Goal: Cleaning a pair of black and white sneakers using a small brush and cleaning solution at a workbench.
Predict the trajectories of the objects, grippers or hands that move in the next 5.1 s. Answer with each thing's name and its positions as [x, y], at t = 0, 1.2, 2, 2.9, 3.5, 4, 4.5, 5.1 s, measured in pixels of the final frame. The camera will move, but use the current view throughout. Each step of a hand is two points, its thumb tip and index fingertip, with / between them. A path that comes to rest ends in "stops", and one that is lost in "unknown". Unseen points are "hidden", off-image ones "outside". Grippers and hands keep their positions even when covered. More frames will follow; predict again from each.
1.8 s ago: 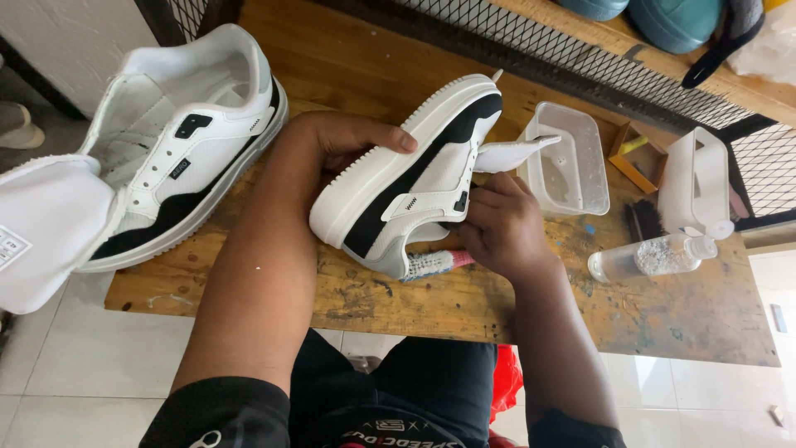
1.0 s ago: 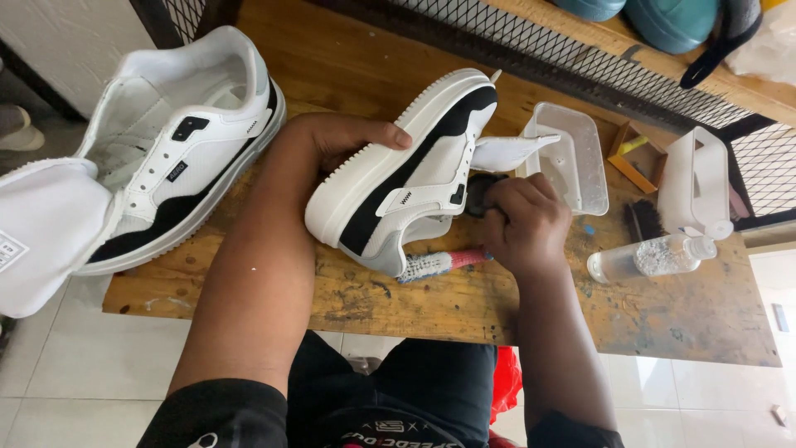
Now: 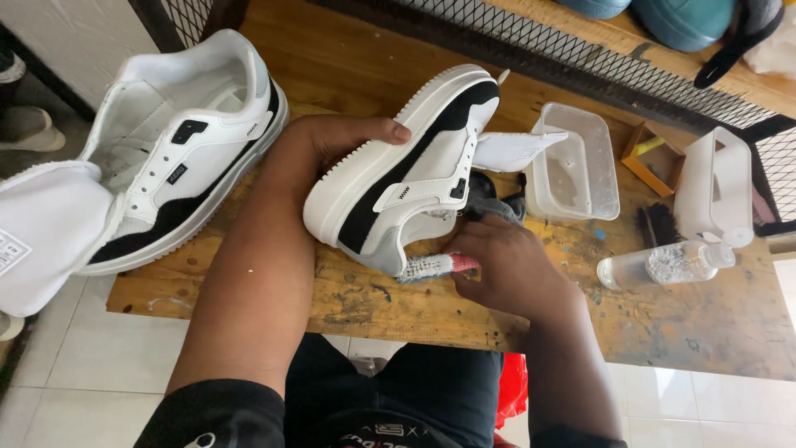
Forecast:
black and white sneaker: [405, 172] [397, 156] [404, 160] stops
blue and red scrub brush: [453, 263] [609, 186] [581, 190] [605, 171] [600, 171] stops
left hand: [411, 140]/[413, 167] [401, 116]/[399, 144] [418, 126]/[412, 156] stops
right hand: [455, 280]/[449, 255] [612, 201]/[612, 182] [586, 196]/[587, 185] [612, 177]/[617, 164] [604, 175]/[609, 165] [603, 174]/[607, 164] [601, 175]/[606, 164] [597, 177]/[604, 167]

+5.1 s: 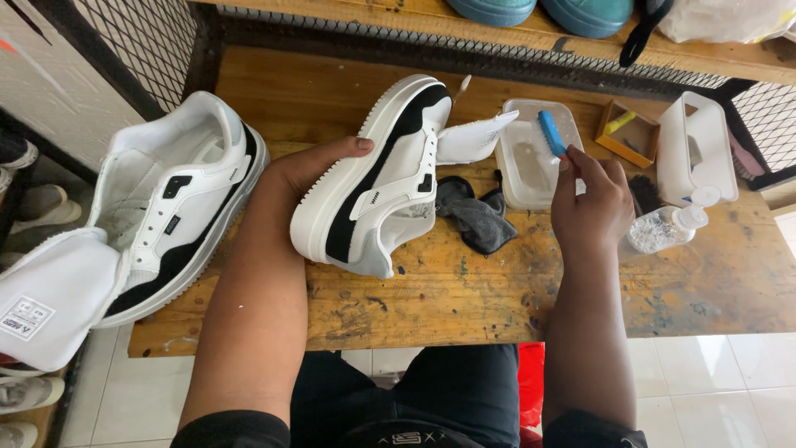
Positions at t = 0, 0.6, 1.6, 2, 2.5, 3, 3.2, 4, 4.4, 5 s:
black and white sneaker: [376, 177] [376, 176] [377, 177] [373, 179] [381, 187] [379, 197] [383, 196] [379, 200] stops
blue and red scrub brush: [563, 158] [562, 158] [563, 160] [510, 210] [447, 210] [449, 205] [450, 203] [449, 211] [447, 228] [444, 242]
left hand: [380, 147]/[389, 170] [379, 149]/[387, 169] [378, 149]/[388, 169] [377, 151]/[385, 174] [381, 165]/[393, 181] [380, 174]/[396, 190] [381, 176]/[396, 193] stops
right hand: [567, 161]/[572, 151] [567, 162]/[570, 152] [568, 162]/[572, 153] [504, 218]/[512, 201] [445, 202]/[440, 194] [438, 230]/[428, 219] [447, 204]/[443, 185] [447, 214]/[444, 198] [438, 225]/[429, 214] [434, 248]/[424, 233]

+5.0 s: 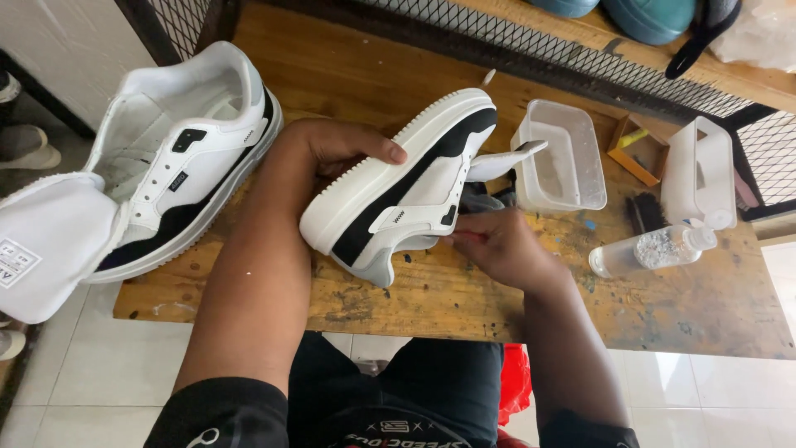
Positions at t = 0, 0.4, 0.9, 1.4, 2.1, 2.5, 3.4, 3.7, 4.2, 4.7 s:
blue and red scrub brush: [458, 235] [474, 201] [462, 221] [456, 233] [420, 237] [416, 250] [420, 258] [421, 259] [425, 230] [418, 263]
left hand: [414, 163]/[416, 181] [412, 164]/[411, 184] [408, 157]/[411, 179] [403, 146]/[407, 174] [403, 148]/[413, 170] [404, 151]/[412, 181] [400, 154]/[409, 186] [402, 155]/[408, 184] [407, 150]/[409, 178] [397, 154]/[402, 186]
right hand: [446, 239]/[438, 224] [464, 205]/[463, 189] [449, 229]/[442, 210] [448, 227]/[447, 215] [424, 237]/[420, 222] [411, 254]/[414, 243] [405, 267]/[405, 252] [405, 256]/[410, 249] [427, 219]/[434, 224] [401, 277]/[402, 268]

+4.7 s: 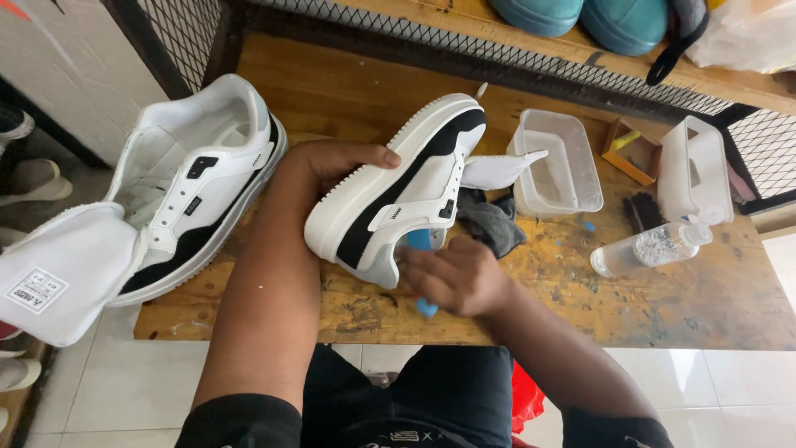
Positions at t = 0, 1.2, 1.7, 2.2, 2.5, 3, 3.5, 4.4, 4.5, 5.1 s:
blue and red scrub brush: [422, 270] [418, 266] [418, 239] [423, 263] [425, 264] [424, 267] [434, 233] [427, 249] [426, 237] [425, 252]
right hand: [406, 284]/[406, 276] [405, 284]/[397, 272] [428, 235]/[423, 232] [412, 277]/[408, 251] [412, 264]/[408, 251] [411, 270]/[404, 258] [438, 231]/[439, 227] [427, 246]/[423, 240] [432, 233]/[433, 231] [428, 253]/[427, 248]

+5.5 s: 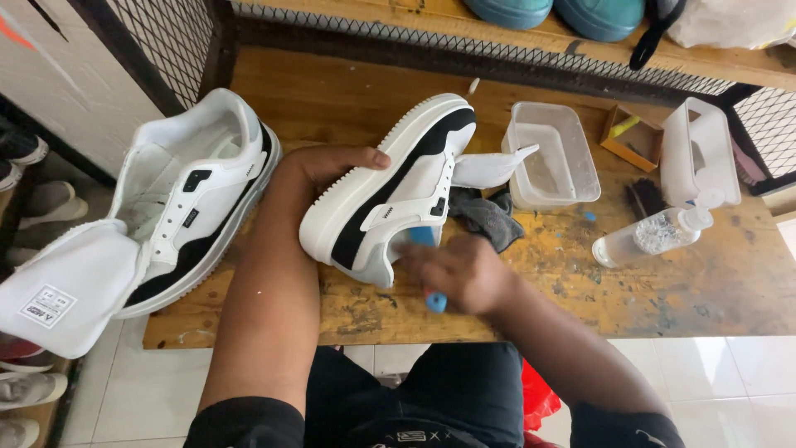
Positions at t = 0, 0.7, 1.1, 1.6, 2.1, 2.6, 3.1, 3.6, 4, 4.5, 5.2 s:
blue and red scrub brush: [428, 264] [426, 267] [430, 243] [417, 274] [425, 246] [429, 260] [415, 270] [443, 234] [431, 257] [434, 255] [431, 239]
right hand: [420, 287]/[412, 275] [421, 297]/[413, 284] [425, 244]/[423, 236] [412, 293]/[393, 279] [427, 246]/[422, 239] [433, 258]/[424, 249] [407, 282]/[401, 264] [434, 224]/[436, 216] [435, 254]/[424, 247] [426, 246]/[419, 239] [431, 231]/[434, 236]

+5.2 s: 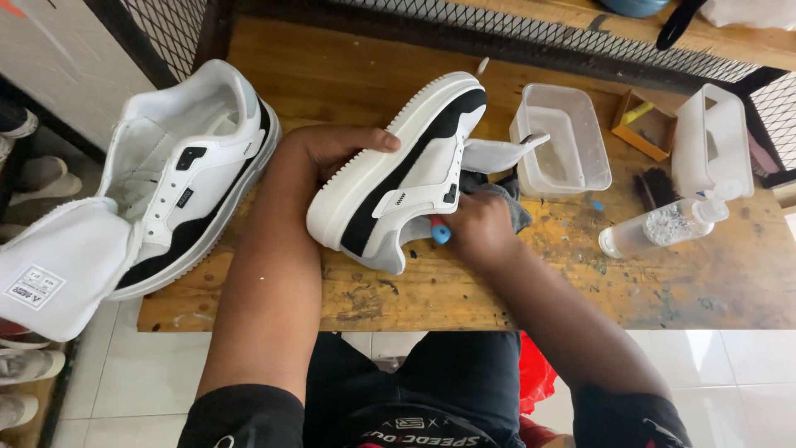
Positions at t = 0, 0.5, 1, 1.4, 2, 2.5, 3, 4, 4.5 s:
black and white sneaker: [399, 172] [396, 173] [399, 172] [396, 173] [396, 172] [398, 172] [397, 173] [392, 158] [382, 151]
blue and red scrub brush: [437, 224] [422, 260] [427, 247] [419, 267] [426, 256] [436, 220] [425, 263] [576, 177] [483, 234]
left hand: [403, 146]/[409, 172] [397, 150]/[406, 181] [402, 148]/[409, 175] [394, 152]/[404, 181] [399, 147]/[408, 175] [403, 145]/[410, 172] [400, 148]/[408, 181] [393, 131]/[402, 158] [381, 117]/[393, 139]
right hand: [437, 216]/[439, 220] [408, 275]/[405, 267] [419, 235]/[417, 229] [409, 276]/[404, 273] [410, 264]/[406, 254] [439, 208]/[452, 213] [407, 280]/[400, 269] [597, 180]/[575, 169] [472, 246]/[464, 236]

